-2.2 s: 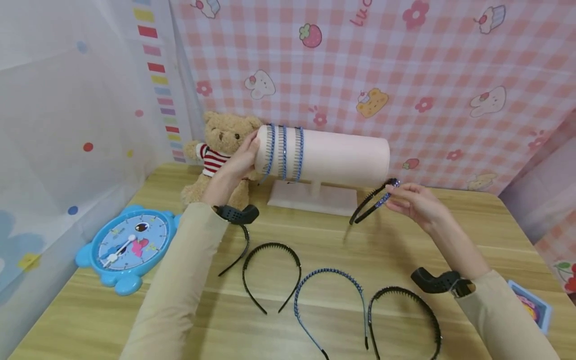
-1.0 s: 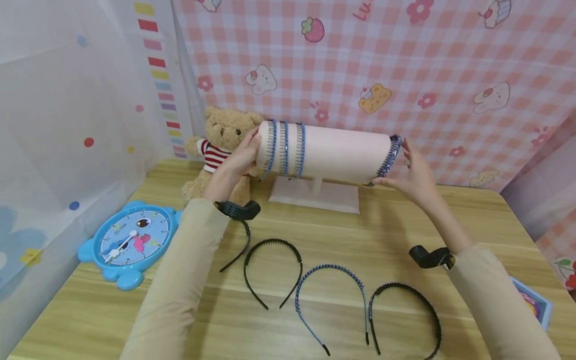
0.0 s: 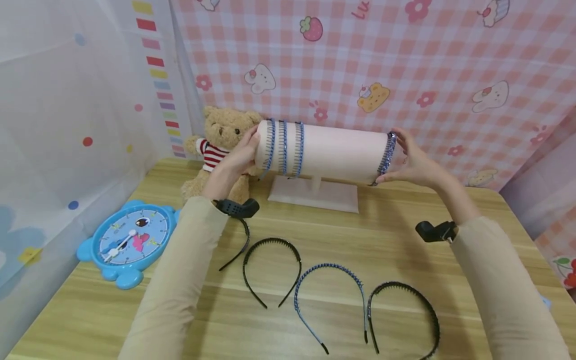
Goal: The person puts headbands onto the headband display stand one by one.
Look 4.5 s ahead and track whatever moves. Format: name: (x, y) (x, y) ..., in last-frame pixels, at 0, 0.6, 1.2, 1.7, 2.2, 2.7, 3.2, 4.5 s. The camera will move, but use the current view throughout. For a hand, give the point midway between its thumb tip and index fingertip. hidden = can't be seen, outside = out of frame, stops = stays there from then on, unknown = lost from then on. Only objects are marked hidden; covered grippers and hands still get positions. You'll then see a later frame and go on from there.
dark blue rhinestone headband: (386, 157) (386, 156) (371, 154) (369, 155) (363, 153) (349, 153) (330, 151) (318, 150)
right hand: (381, 155) (381, 152) (362, 152) (361, 157) (356, 155) (344, 153) (326, 151) (314, 148)

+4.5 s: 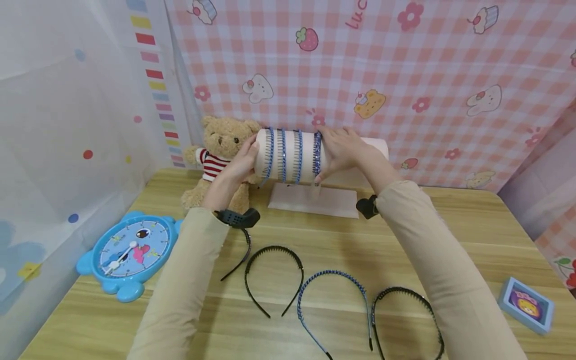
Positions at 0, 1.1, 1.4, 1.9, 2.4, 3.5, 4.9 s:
dark blue rhinestone headband: (408, 322) (408, 322) (408, 322) (408, 322) (408, 322) (405, 282) (389, 182)
right hand: (313, 154) (310, 152) (323, 148) (360, 148) (378, 219) (399, 253) (393, 164)

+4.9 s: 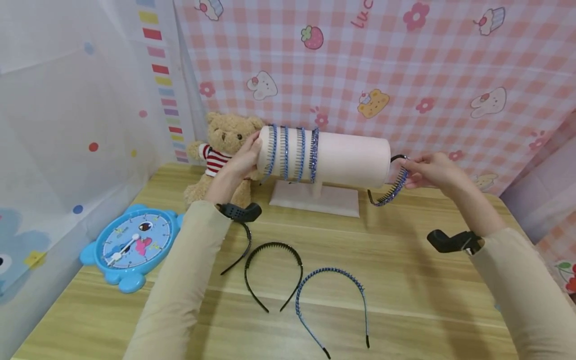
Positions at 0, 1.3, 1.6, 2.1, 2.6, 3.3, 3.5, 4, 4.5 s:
dark blue rhinestone headband: (391, 182) (379, 165) (378, 163) (374, 162) (366, 161) (344, 158) (340, 158) (331, 157) (328, 157)
right hand: (395, 164) (379, 139) (369, 154) (366, 159) (360, 158) (340, 157) (335, 155) (328, 151) (323, 148)

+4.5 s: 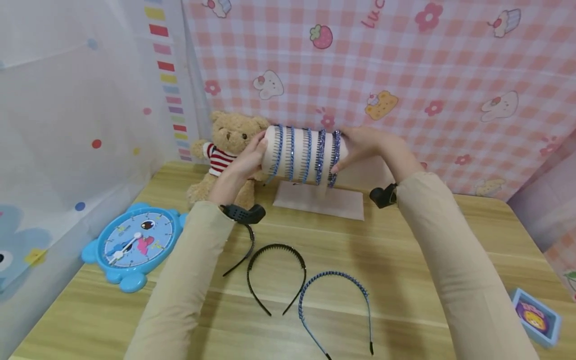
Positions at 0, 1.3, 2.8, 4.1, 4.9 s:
light blue beaded headband: (335, 308) (335, 308) (336, 309) (397, 222) (393, 165)
right hand: (329, 149) (343, 145) (339, 269) (406, 211) (384, 174)

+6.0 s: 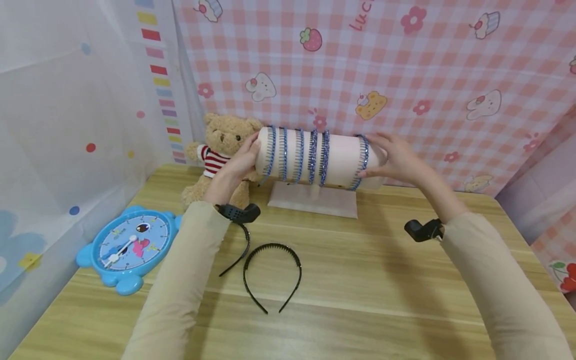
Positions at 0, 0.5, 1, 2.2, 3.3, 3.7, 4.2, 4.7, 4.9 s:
light blue beaded headband: (362, 161) (348, 160) (342, 159) stops
black toothed headband: (273, 275) (273, 275) (273, 275) (273, 275) (340, 252) (387, 231) (394, 190) (387, 165) (384, 164)
right hand: (358, 156) (344, 154) (338, 152) (288, 235) (339, 225) (384, 207) (398, 175) (382, 164) (377, 166)

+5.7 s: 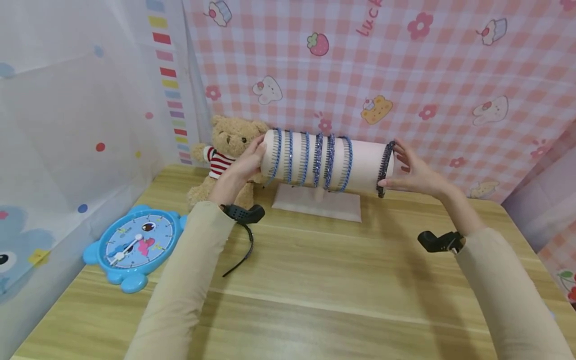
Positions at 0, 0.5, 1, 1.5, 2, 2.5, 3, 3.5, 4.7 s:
black toothed headband: (385, 168) (381, 168) (371, 166) (362, 165) stops
thin black headband: (240, 247) (240, 247) (240, 247) (240, 247) (240, 247) (240, 247) (240, 247) (240, 247) (311, 253)
right hand: (382, 161) (378, 161) (366, 161) (357, 160) (355, 158) (357, 158) (339, 170) (276, 227) (330, 236)

